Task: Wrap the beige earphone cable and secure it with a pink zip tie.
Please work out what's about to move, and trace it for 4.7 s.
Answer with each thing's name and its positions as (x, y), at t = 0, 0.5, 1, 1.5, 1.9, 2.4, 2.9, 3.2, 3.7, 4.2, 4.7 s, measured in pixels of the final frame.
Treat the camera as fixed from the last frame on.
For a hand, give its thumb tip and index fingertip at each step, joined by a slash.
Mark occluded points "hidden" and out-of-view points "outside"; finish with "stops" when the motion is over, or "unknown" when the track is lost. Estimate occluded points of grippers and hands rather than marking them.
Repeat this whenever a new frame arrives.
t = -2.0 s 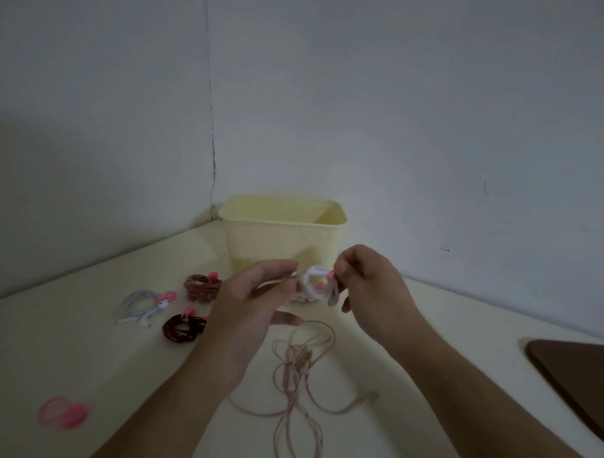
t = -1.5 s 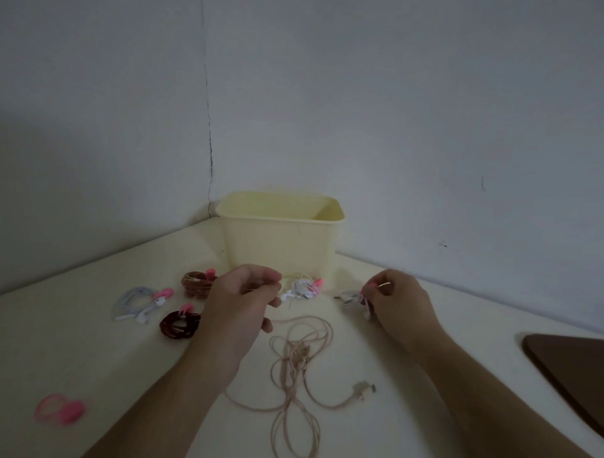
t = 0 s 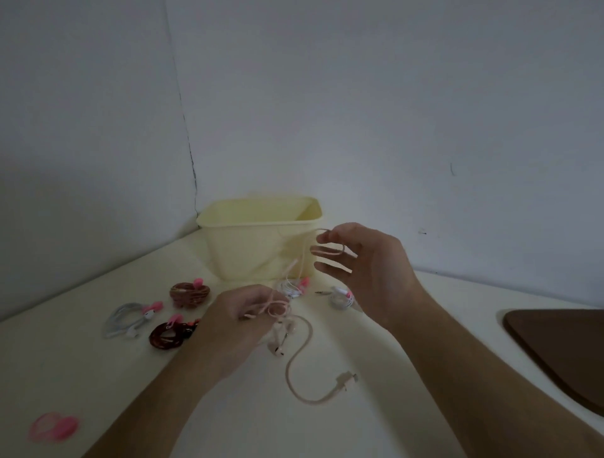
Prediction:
beige earphone cable: (286, 307) (291, 333) (304, 329) (321, 225) (326, 222) (315, 335) (312, 324) (306, 257) (298, 276) (290, 276) (282, 277)
left hand: (282, 316)/(291, 303) (260, 290)/(268, 295) (227, 271)/(212, 291) (216, 263)/(201, 287) (186, 246)/(179, 293) (249, 286)/(236, 293) (270, 291)/(280, 310) (265, 284)/(265, 308) (266, 288)/(280, 298) (274, 293)/(277, 318) (271, 299)/(288, 294)
right hand: (335, 239)/(331, 242) (309, 274)/(274, 264) (387, 233)/(365, 215) (431, 178)/(420, 208) (456, 176)/(442, 206) (385, 271)/(389, 258) (281, 293)/(278, 312) (352, 244)/(347, 259) (354, 263)/(361, 240) (322, 249)/(315, 272) (336, 271)/(325, 285)

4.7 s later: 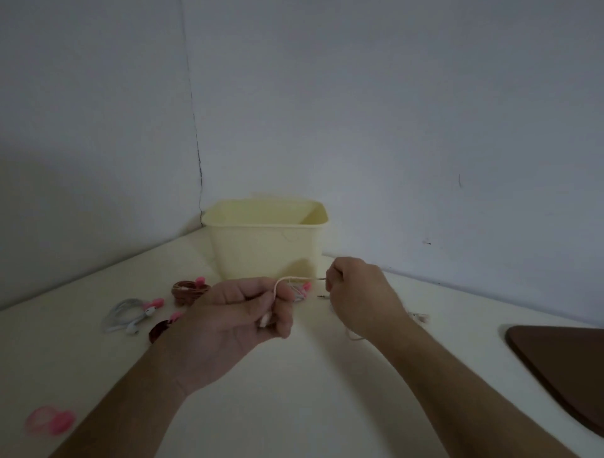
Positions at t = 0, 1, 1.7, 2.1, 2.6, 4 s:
beige earphone cable: (288, 280) (288, 302) (286, 294) (280, 289) (278, 295) (283, 303)
left hand: (277, 302)/(294, 298) (288, 312)/(303, 317) (276, 296)/(297, 303) (275, 285)/(290, 275) (272, 280)/(295, 291) (276, 293)/(293, 319)
right hand: (341, 277)/(329, 290) (292, 280)/(302, 287) (285, 292)/(292, 298) (299, 285)/(298, 304) (302, 272)/(306, 291) (289, 306)/(293, 315)

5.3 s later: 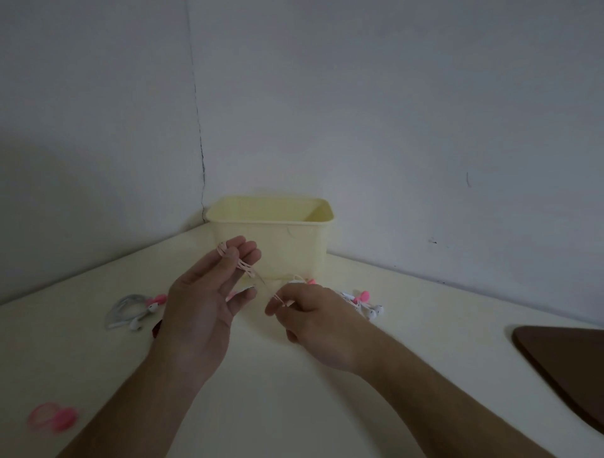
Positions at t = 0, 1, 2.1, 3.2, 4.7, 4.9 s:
beige earphone cable: (245, 267) (273, 288) (282, 285) (280, 291) (280, 291) (278, 295)
left hand: (233, 253)/(241, 238) (277, 283)/(289, 283) (287, 293)/(293, 300) (285, 285)/(299, 286) (277, 280)/(299, 287) (273, 282)/(295, 297)
right hand: (282, 306)/(270, 314) (299, 279)/(287, 249) (386, 207)/(363, 213) (303, 271)/(308, 295) (289, 294)/(282, 310) (287, 297)/(280, 301)

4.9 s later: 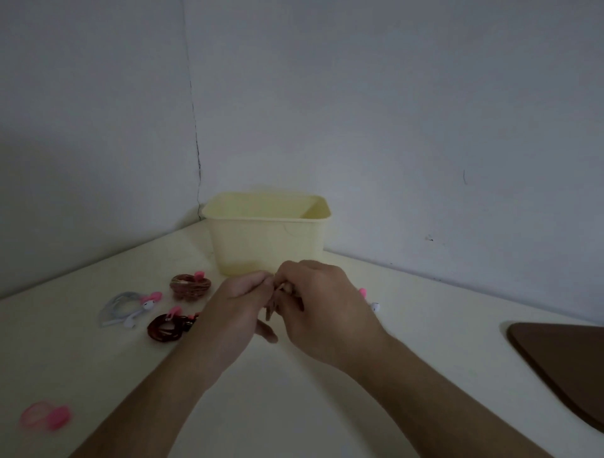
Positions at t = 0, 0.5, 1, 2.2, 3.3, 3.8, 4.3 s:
beige earphone cable: (276, 292) (281, 295) (267, 313) (289, 299) hidden (291, 307) (285, 307)
pink zip tie: (48, 416) (48, 416) (48, 416) (48, 416) (48, 416) (145, 332) (231, 256)
left hand: (270, 278)/(293, 294) (274, 286)/(296, 301) (275, 293)/(288, 305) (285, 287)/(285, 282) unknown
right hand: (284, 294)/(277, 298) (280, 295)/(271, 272) (282, 295)/(286, 295) (297, 279)/(299, 293) unknown

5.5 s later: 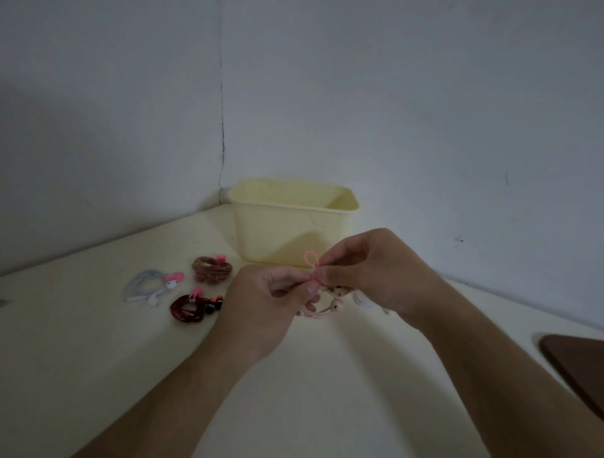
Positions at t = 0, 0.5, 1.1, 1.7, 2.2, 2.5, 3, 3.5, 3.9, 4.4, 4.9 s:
beige earphone cable: (321, 301) (320, 298) (321, 297) (315, 302) (315, 304) (319, 300) (325, 302) (315, 298) (326, 305) (318, 286) (309, 283)
pink zip tie: (314, 267) (324, 268) (326, 264) (325, 277) (326, 284) (321, 283) (325, 282) (309, 275) (327, 281) (313, 267) (308, 272)
left hand: (312, 285)/(318, 281) (314, 279)/(322, 273) (309, 283)/(320, 277) (306, 283)/(317, 280) (311, 290)/(323, 284) (311, 287)/(320, 281) (318, 294)/(326, 287) (308, 281)/(308, 273) (316, 293)/(324, 284) (308, 276)/(316, 267) (301, 270)/(310, 261)
right hand: (318, 274)/(321, 273) (363, 264)/(333, 261) (319, 268)/(326, 271) (309, 284)/(318, 271) (320, 291)/(333, 301) (320, 296)/(322, 299) (323, 282)/(320, 290) (315, 269)/(318, 276) (344, 268)/(323, 269) (321, 278)/(317, 285) (318, 285)/(304, 278)

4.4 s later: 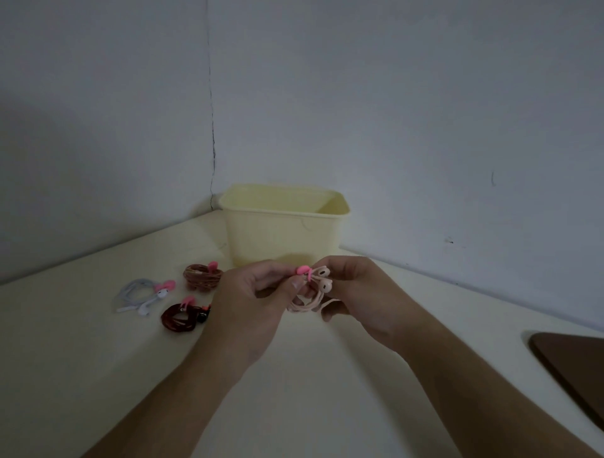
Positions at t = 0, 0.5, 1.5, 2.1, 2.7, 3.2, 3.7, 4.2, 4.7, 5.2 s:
beige earphone cable: (310, 292) (301, 289) (299, 292) (295, 292) (299, 295) (301, 298) (288, 286) (288, 285) (275, 289) (280, 293)
pink zip tie: (305, 273) (300, 278) (294, 276) (302, 273) (305, 278) (307, 284) (296, 268) (290, 264) (275, 268) (275, 271)
left hand: (300, 282)/(307, 273) (292, 276)/(302, 266) (286, 278)/(296, 275) (296, 278)/(308, 272) (298, 286)/(309, 276) (301, 282)/(311, 285) (296, 265)/(294, 273) (290, 264)/(299, 267) (274, 264)/(285, 268) (278, 266)/(285, 269)
right hand: (313, 283)/(309, 291) (310, 291)/(296, 283) (295, 282)/(298, 282) (309, 271)/(309, 272) (311, 275)/(309, 275) (309, 273)/(309, 276) (307, 272)/(305, 275) (300, 265)/(300, 273) (292, 275)/(290, 276) (287, 281)/(291, 277)

